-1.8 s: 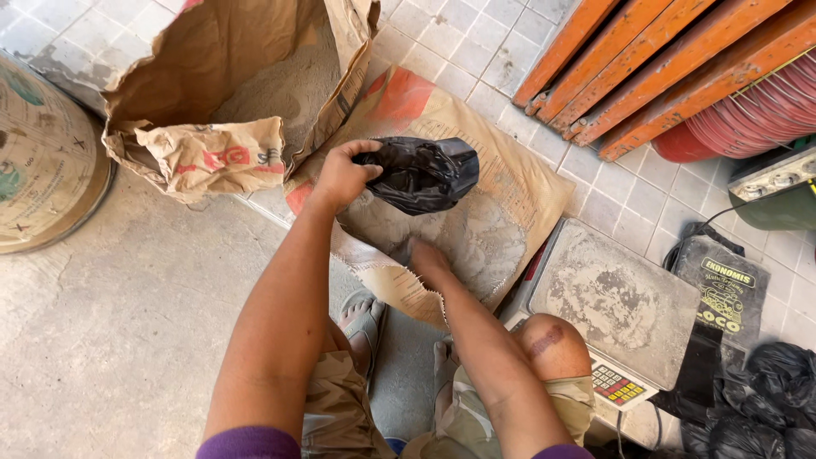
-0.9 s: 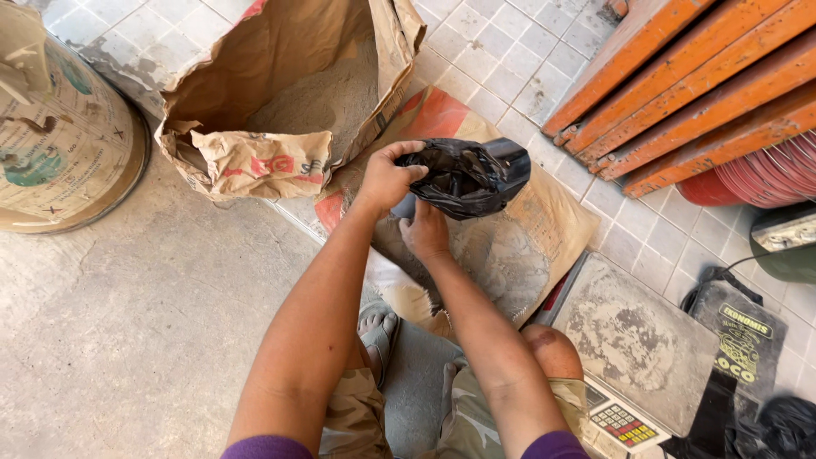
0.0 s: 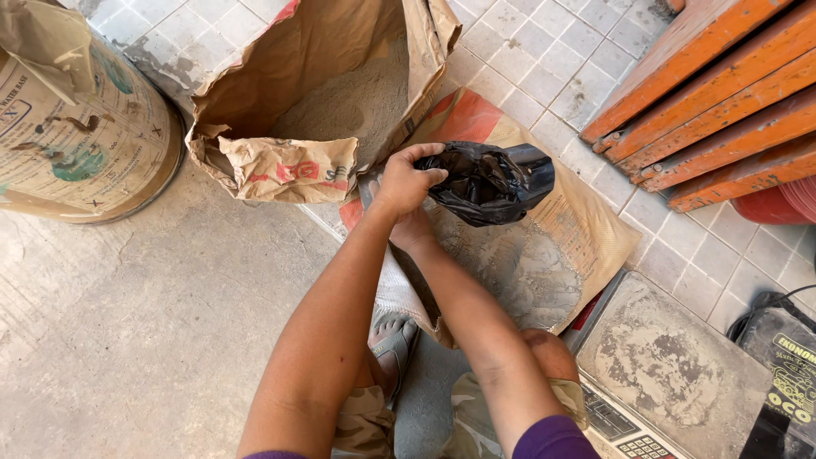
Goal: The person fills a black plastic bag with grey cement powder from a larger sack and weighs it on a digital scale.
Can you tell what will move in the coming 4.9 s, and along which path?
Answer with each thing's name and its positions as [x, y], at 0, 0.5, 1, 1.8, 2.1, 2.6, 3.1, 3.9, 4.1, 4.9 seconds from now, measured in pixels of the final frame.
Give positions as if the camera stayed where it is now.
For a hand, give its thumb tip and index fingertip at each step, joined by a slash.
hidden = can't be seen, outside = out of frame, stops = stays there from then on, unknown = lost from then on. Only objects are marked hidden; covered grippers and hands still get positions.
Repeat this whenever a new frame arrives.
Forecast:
black plastic bag: [488, 182] [491, 185] [515, 194] [475, 195] [469, 201] [447, 240] [441, 240] [423, 223] [418, 222] [426, 226]
small grey scoop cup: [371, 191] [419, 230] [422, 232] [427, 236] [435, 249] [448, 286] [459, 294] [438, 225] [432, 225] [469, 224]
left hand: [444, 175]/[442, 148] [457, 175]/[456, 149] [480, 181]/[481, 156] [428, 190]/[441, 165] [423, 197]/[437, 180] [436, 221]/[441, 196] [412, 218]/[430, 201] [407, 215]/[422, 195] [403, 215]/[418, 197] [398, 216]/[411, 193]
right hand: [389, 199]/[392, 193] [427, 248]/[416, 230] [446, 218]/[448, 212] [434, 235]/[430, 211] [447, 258]/[446, 244] [449, 301]/[459, 289] [467, 296]/[475, 283] [422, 245]/[452, 219] [430, 248]/[442, 215] [471, 225]/[494, 220]

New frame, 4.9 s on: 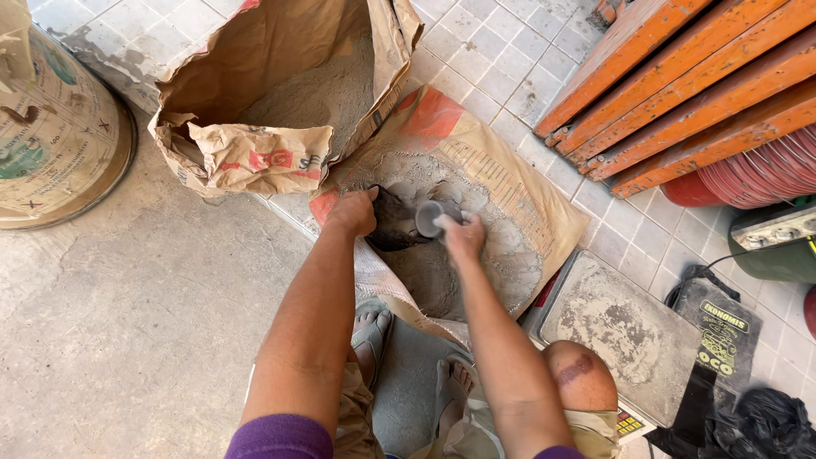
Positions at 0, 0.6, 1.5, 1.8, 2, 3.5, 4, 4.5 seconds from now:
black plastic bag: [394, 221] [395, 219] [400, 228] [387, 225] [391, 230] [410, 240] [412, 235] [412, 231]
small grey scoop cup: [435, 218] [427, 279] [433, 267] [433, 263] [449, 226] [425, 280] [429, 284] [469, 231]
left hand: [367, 211]/[378, 189] [366, 212]/[379, 189] [367, 203]/[371, 185] [352, 216]/[366, 198] [359, 223]/[372, 200] [392, 229]/[398, 198] stops
right hand: [438, 218]/[459, 213] [420, 228]/[424, 225] [425, 281]/[441, 254] [429, 281]/[442, 253] [443, 249]/[461, 212] [425, 290]/[433, 274] [439, 283]/[449, 269] [481, 233]/[485, 228]

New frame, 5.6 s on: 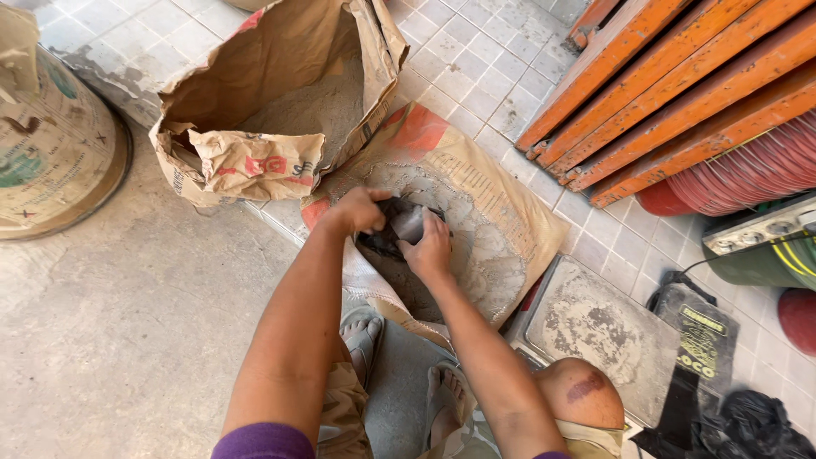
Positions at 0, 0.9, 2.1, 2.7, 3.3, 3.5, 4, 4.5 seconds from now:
black plastic bag: [389, 226] [391, 229] [396, 229] [389, 229] [386, 234] [379, 229] [379, 241] [398, 233]
small grey scoop cup: [411, 224] [455, 240] [429, 304] [436, 247] [388, 227] [387, 218] [390, 202] [451, 266]
left hand: [382, 226]/[393, 197] [359, 227]/[366, 199] [371, 232]/[381, 218] [364, 230]/[370, 217] [367, 230]/[373, 211] [367, 231]/[371, 210] [364, 232]/[369, 211] [368, 248]/[383, 234]
right hand: [401, 239]/[425, 206] [448, 264]/[461, 231] [425, 306]/[431, 287] [445, 244]/[449, 238] [389, 226]/[417, 218] [385, 237]/[407, 204] [396, 221]/[391, 204] [438, 266]/[458, 252]

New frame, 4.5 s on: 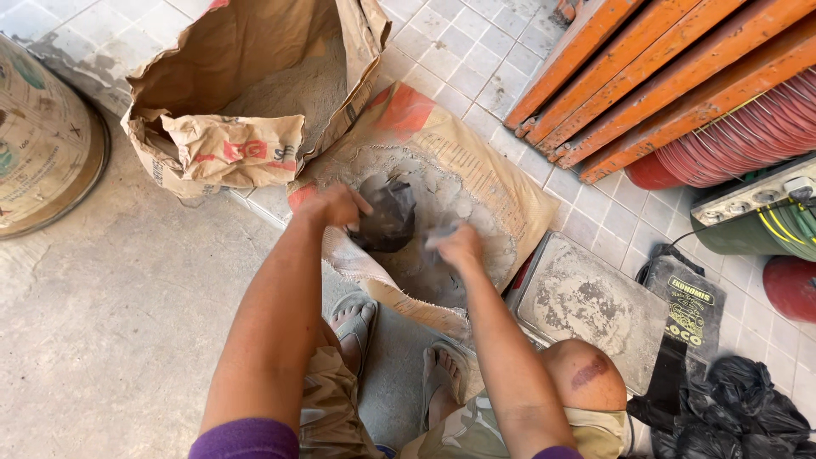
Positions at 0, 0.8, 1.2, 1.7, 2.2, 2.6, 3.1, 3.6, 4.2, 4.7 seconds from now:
black plastic bag: [384, 214] [383, 224] [392, 234] [398, 228] [397, 224] [396, 220] [398, 223] [409, 224] [393, 231] [380, 228]
small grey scoop cup: [439, 245] [432, 288] [432, 288] [430, 277] [460, 227] [465, 234] [422, 282] [428, 257] [404, 219] [400, 203]
left hand: [354, 230]/[369, 216] [366, 205]/[362, 203] [360, 202]/[359, 203] [378, 197]/[366, 194] [383, 186]/[364, 184] [384, 202]/[377, 203] [388, 202]/[381, 201] [401, 230]/[395, 206] [389, 222]/[384, 194] [380, 208]/[374, 188]
right hand: [427, 246]/[446, 232] [412, 200]/[411, 204] [426, 212]/[422, 215] [431, 284]/[440, 271] [452, 249]/[460, 214] [453, 242]/[453, 231] [415, 293]/[426, 272] [438, 253]/[437, 244] [392, 217]/[416, 210] [393, 225]/[391, 201]

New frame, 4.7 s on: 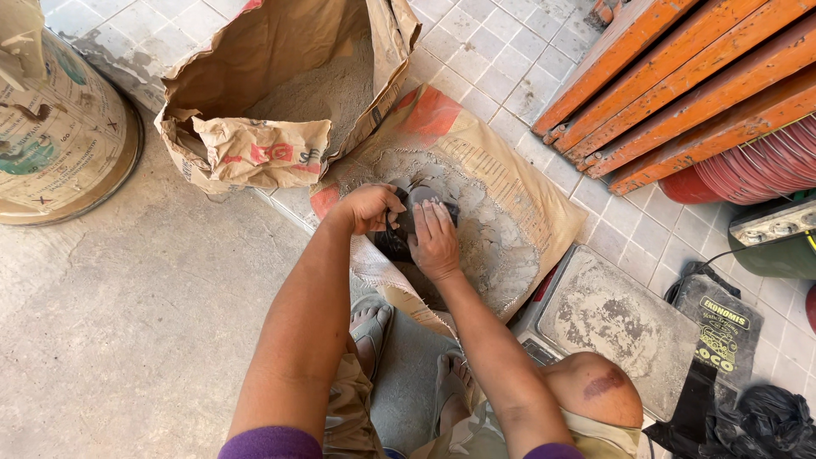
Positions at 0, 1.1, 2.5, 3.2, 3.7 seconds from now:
black plastic bag: [402, 229] [421, 229] [663, 289] [672, 343] [692, 346]
small grey scoop cup: [423, 207] [451, 287] hidden hidden hidden
left hand: [402, 210]/[397, 189] [405, 191]/[401, 195] [692, 237]/[663, 226] [682, 320]/[665, 308] [713, 335]/[679, 304]
right hand: [415, 228]/[414, 204] [457, 217]/[457, 210] [705, 300]/[717, 296] [716, 351]/[731, 352] [724, 358]/[753, 372]

